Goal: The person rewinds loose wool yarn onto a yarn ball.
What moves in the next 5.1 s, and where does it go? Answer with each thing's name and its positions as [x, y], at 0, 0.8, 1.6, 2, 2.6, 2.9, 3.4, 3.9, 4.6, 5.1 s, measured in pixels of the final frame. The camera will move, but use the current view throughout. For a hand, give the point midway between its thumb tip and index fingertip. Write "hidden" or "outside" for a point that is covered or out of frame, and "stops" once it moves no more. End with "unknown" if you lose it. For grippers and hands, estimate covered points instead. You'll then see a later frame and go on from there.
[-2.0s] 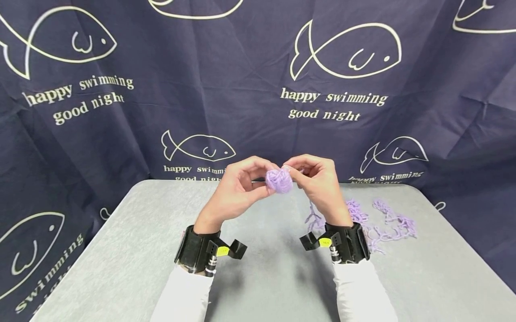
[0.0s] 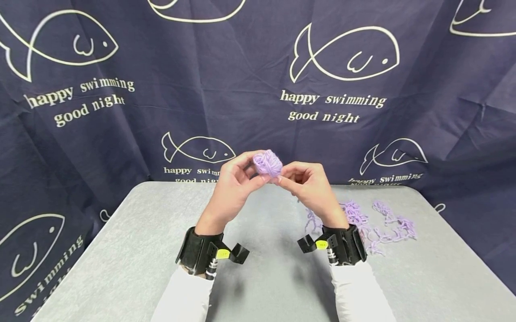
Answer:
purple yarn ball: [268, 164] [264, 171] [278, 187] [261, 156] [260, 161] [264, 167] [278, 189] [271, 171] [256, 164] [270, 188]
left hand: [266, 165] [262, 173] [275, 190] [257, 161] [254, 162] [261, 167] [274, 191] [267, 174] [253, 165] [266, 190]
right hand: [275, 179] [278, 177] [284, 168] [270, 185] [267, 189] [270, 186] [284, 169] [278, 176] [269, 186] [283, 167]

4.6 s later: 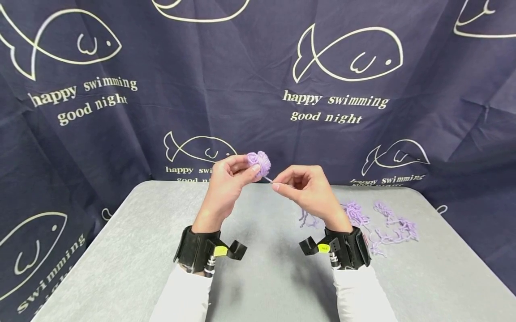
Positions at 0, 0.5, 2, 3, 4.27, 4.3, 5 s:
purple yarn ball: [259, 164] [273, 188] [267, 177] [259, 158] [282, 192] [281, 190] [260, 161]
left hand: [256, 165] [269, 189] [263, 179] [252, 161] [276, 193] [276, 192] [255, 164]
right hand: [272, 186] [286, 167] [278, 173] [273, 179] [285, 168] [284, 168] [268, 187]

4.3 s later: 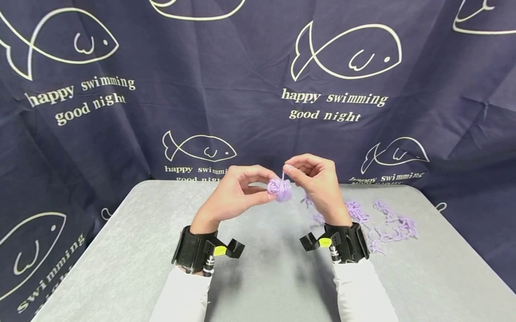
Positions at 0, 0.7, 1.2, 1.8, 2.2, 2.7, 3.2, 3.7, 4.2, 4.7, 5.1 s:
purple yarn ball: [280, 189] [258, 160] [270, 188] [265, 173] [250, 157] [259, 170] [277, 194] [263, 163] [261, 171] [274, 191] [279, 191]
left hand: [274, 191] [253, 163] [266, 190] [263, 171] [248, 155] [257, 172] [273, 194] [257, 164] [259, 171] [271, 194] [271, 192]
right hand: [283, 167] [267, 186] [279, 172] [275, 177] [267, 185] [276, 177] [285, 167] [273, 180] [276, 177] [282, 171] [280, 174]

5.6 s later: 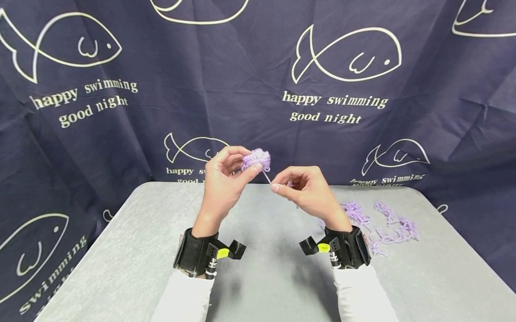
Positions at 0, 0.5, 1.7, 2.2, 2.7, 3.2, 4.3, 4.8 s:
purple yarn ball: [257, 161] [264, 185] [245, 159] [269, 198] [268, 176] [249, 153] [277, 203] [255, 156]
left hand: [254, 162] [267, 186] [244, 156] [270, 201] [263, 179] [245, 154] [274, 203] [248, 158]
right hand: [270, 187] [282, 173] [272, 184] [296, 161] [285, 166] [267, 188] [297, 159] [272, 178]

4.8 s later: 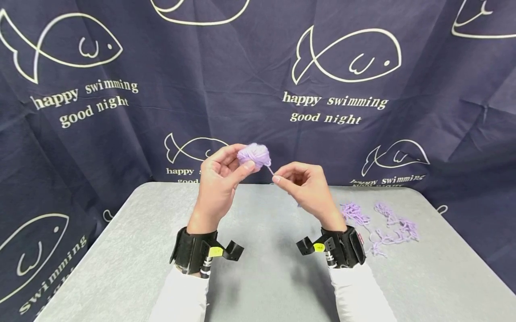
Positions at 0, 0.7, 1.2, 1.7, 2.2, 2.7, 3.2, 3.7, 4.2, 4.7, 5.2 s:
purple yarn ball: [255, 157] [263, 182] [278, 206] [261, 160] [254, 171] [276, 202] [271, 175] [253, 156] [254, 168] [259, 191] [272, 212]
left hand: [248, 159] [264, 184] [277, 207] [256, 161] [255, 172] [275, 204] [265, 177] [247, 159] [251, 168] [259, 192] [269, 212]
right hand: [272, 179] [282, 170] [290, 162] [271, 179] [273, 174] [295, 161] [281, 169] [267, 180] [270, 176] [285, 166] [297, 160]

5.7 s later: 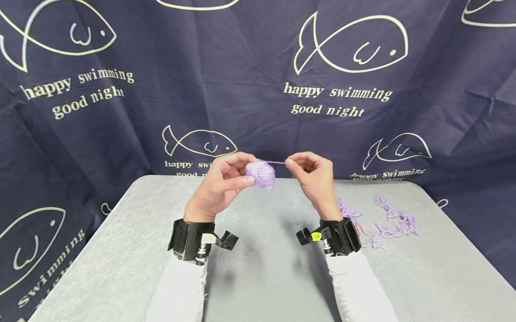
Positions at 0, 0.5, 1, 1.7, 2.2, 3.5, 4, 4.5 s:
purple yarn ball: [261, 174] [242, 148] [232, 142] [249, 167] [265, 194] [251, 152] [238, 146] [243, 161]
left hand: [252, 173] [233, 148] [223, 143] [245, 165] [264, 196] [240, 153] [232, 146] [239, 160]
right hand: [285, 161] [277, 171] [272, 180] [274, 175] [283, 162] [272, 177] [265, 190] [270, 182]

